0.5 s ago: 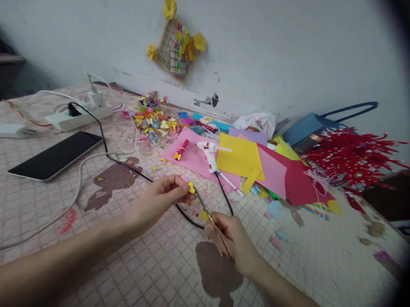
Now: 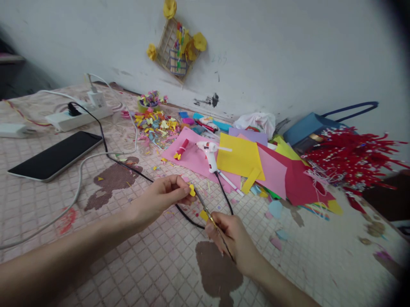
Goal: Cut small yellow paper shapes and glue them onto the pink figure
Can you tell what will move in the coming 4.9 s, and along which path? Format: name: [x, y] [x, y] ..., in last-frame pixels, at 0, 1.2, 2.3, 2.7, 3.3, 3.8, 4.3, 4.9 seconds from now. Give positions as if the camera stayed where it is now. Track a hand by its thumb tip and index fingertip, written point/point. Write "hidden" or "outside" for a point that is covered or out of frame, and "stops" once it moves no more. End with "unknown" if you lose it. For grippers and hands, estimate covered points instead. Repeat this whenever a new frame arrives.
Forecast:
gold-handled scissors: [209, 217] [215, 217] [216, 217] [216, 218] [218, 207] [213, 208] [215, 208] [217, 215]
small lobed yellow paper cutout: [192, 190] [190, 193] [191, 194] [191, 194] [195, 206] [199, 227] [201, 214] [193, 198]
left hand: [194, 189]/[189, 194] [194, 190]/[188, 195] [195, 192]/[189, 195] [195, 192]/[188, 196] [199, 204]/[191, 206] [204, 224]/[198, 227] [203, 215]/[196, 219] [196, 198]/[191, 201]
right hand: [202, 226]/[216, 239] [214, 219]/[220, 240] [214, 222]/[219, 241] [216, 219]/[222, 240] [213, 214]/[212, 228] [203, 224]/[206, 226] [210, 215]/[208, 229] [218, 222]/[220, 240]

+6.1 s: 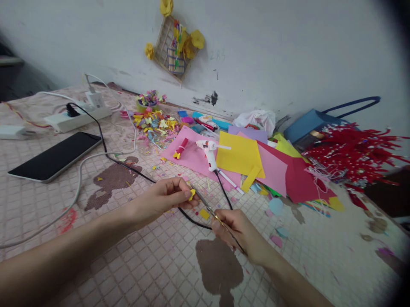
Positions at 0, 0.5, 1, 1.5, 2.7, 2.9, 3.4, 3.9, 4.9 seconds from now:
gold-handled scissors: [214, 215] [218, 218] [222, 222] [223, 224] [224, 227] [223, 227] [223, 227] [223, 226] [212, 200]
small lobed yellow paper cutout: [192, 194] [191, 202] [190, 207] [189, 210] [189, 213] [189, 213] [189, 213] [189, 212] [201, 203]
left hand: [196, 194]/[189, 198] [193, 202]/[189, 204] [194, 208]/[189, 208] [194, 211]/[189, 211] [193, 214]/[187, 213] [193, 213]/[187, 212] [193, 212]/[188, 212] [193, 212]/[187, 211] [202, 205]/[197, 210]
right hand: [208, 223]/[225, 236] [223, 225]/[226, 243] [226, 231]/[230, 246] [227, 231]/[233, 246] [231, 234]/[231, 251] [231, 234]/[230, 252] [231, 236]/[230, 253] [230, 236]/[232, 250] [199, 209]/[203, 218]

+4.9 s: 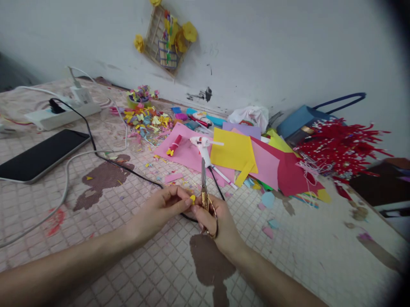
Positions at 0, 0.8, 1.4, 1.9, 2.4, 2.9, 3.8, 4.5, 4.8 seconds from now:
gold-handled scissors: [204, 195] [208, 193] [209, 192] [208, 194] [210, 193] [215, 190] [222, 184] [212, 192] [213, 190]
small lobed yellow paper cutout: [193, 199] [190, 201] [191, 201] [193, 204] [193, 202] [180, 189] [160, 169] stops
small squarish yellow paper piece: [197, 211] [197, 211] [197, 211] [197, 211] [197, 211] [197, 211] hidden [202, 201] [205, 198]
left hand: [194, 201]/[190, 206] [195, 206]/[190, 206] [192, 200]/[185, 205] [195, 207]/[188, 212] [194, 203]/[187, 208] [165, 171]/[165, 174] [197, 201]/[198, 204] [190, 199]/[192, 197] [184, 202]/[187, 199]
right hand: [191, 205]/[196, 214] [195, 204]/[196, 209] [197, 201]/[196, 207] [197, 204]/[197, 210] [200, 201]/[198, 208] [203, 199]/[203, 205] [211, 192]/[211, 198] [202, 200]/[202, 205] [203, 199]/[205, 204]

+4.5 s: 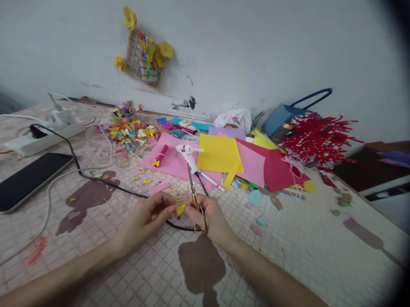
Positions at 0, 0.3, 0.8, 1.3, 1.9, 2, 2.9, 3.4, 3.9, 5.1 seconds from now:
gold-handled scissors: [195, 199] [196, 196] [195, 197] [191, 203] [194, 199] [194, 200] [191, 204] [191, 206] [188, 219] [189, 220]
small squarish yellow paper piece: [181, 209] [182, 207] [182, 209] [178, 215] [180, 211] [180, 211] [177, 217] [171, 207] [167, 201] [166, 201]
left hand: [174, 208]/[177, 206] [169, 212]/[172, 208] [170, 223]/[162, 233] [175, 217]/[176, 222] [178, 210]/[177, 222] [180, 211]/[176, 221] [177, 217]/[173, 222] [172, 208]/[168, 214] [168, 202]/[163, 207] [167, 202]/[162, 206]
right hand: [186, 208]/[187, 213] [186, 206]/[189, 211] [187, 209]/[188, 213] [183, 213]/[186, 219] [183, 210]/[186, 216] [184, 208]/[186, 215] [181, 217]/[184, 223] [189, 209]/[188, 228] [185, 225]/[190, 242] [183, 225]/[196, 241]

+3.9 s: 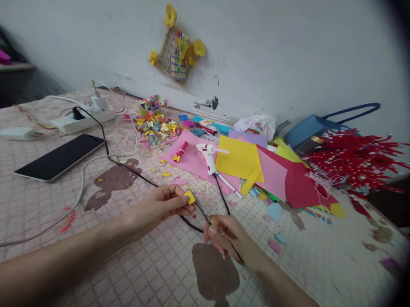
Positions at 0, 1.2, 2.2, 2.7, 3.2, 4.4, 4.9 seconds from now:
gold-handled scissors: [209, 220] [209, 221] [213, 203] [214, 204] [218, 202] [208, 212] [206, 213]
small squarish yellow paper piece: [190, 197] [189, 197] [198, 209] [197, 209] [203, 213] [194, 190] [192, 189]
left hand: [192, 198]/[185, 202] [191, 198]/[185, 201] [199, 214]/[197, 213] [198, 213]/[192, 217] [209, 210]/[201, 214] [194, 188]/[192, 194] [193, 187]/[190, 193]
right hand: [208, 225]/[208, 244] [205, 225]/[214, 244] [201, 212]/[204, 218] [201, 213]/[201, 217] [208, 211]/[208, 215] [202, 221]/[206, 234] [201, 222]/[206, 236]

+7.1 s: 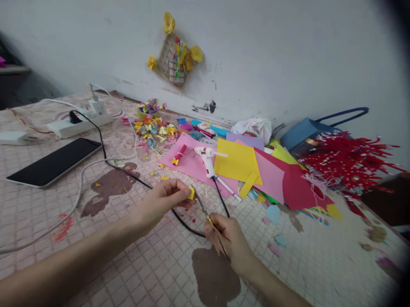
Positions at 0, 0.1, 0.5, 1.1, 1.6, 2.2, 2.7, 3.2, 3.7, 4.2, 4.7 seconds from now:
gold-handled scissors: [209, 219] [209, 215] [208, 218] [206, 218] [205, 219] [205, 219] [207, 216] [215, 201] [221, 203] [219, 209] [210, 218]
small squarish yellow paper piece: [191, 194] [192, 193] [192, 195] [192, 194] [192, 195] [191, 194] [193, 195] [199, 208] [206, 222] [200, 208] [193, 196]
left hand: [193, 191]/[189, 197] [193, 191]/[189, 197] [194, 192]/[190, 198] [194, 192]/[191, 198] [193, 192]/[190, 198] [193, 192]/[190, 199] [195, 195]/[191, 200] [205, 224]/[210, 231] [203, 213]/[207, 215] [203, 207]/[198, 214] [196, 194]/[191, 200]
right hand: [202, 224]/[212, 239] [205, 222]/[213, 238] [206, 225]/[209, 240] [199, 226]/[205, 241] [198, 225]/[205, 240] [198, 225]/[206, 241] [204, 218]/[204, 237] [211, 219]/[214, 229] [210, 217]/[212, 226] [210, 214]/[211, 228] [205, 224]/[206, 239]

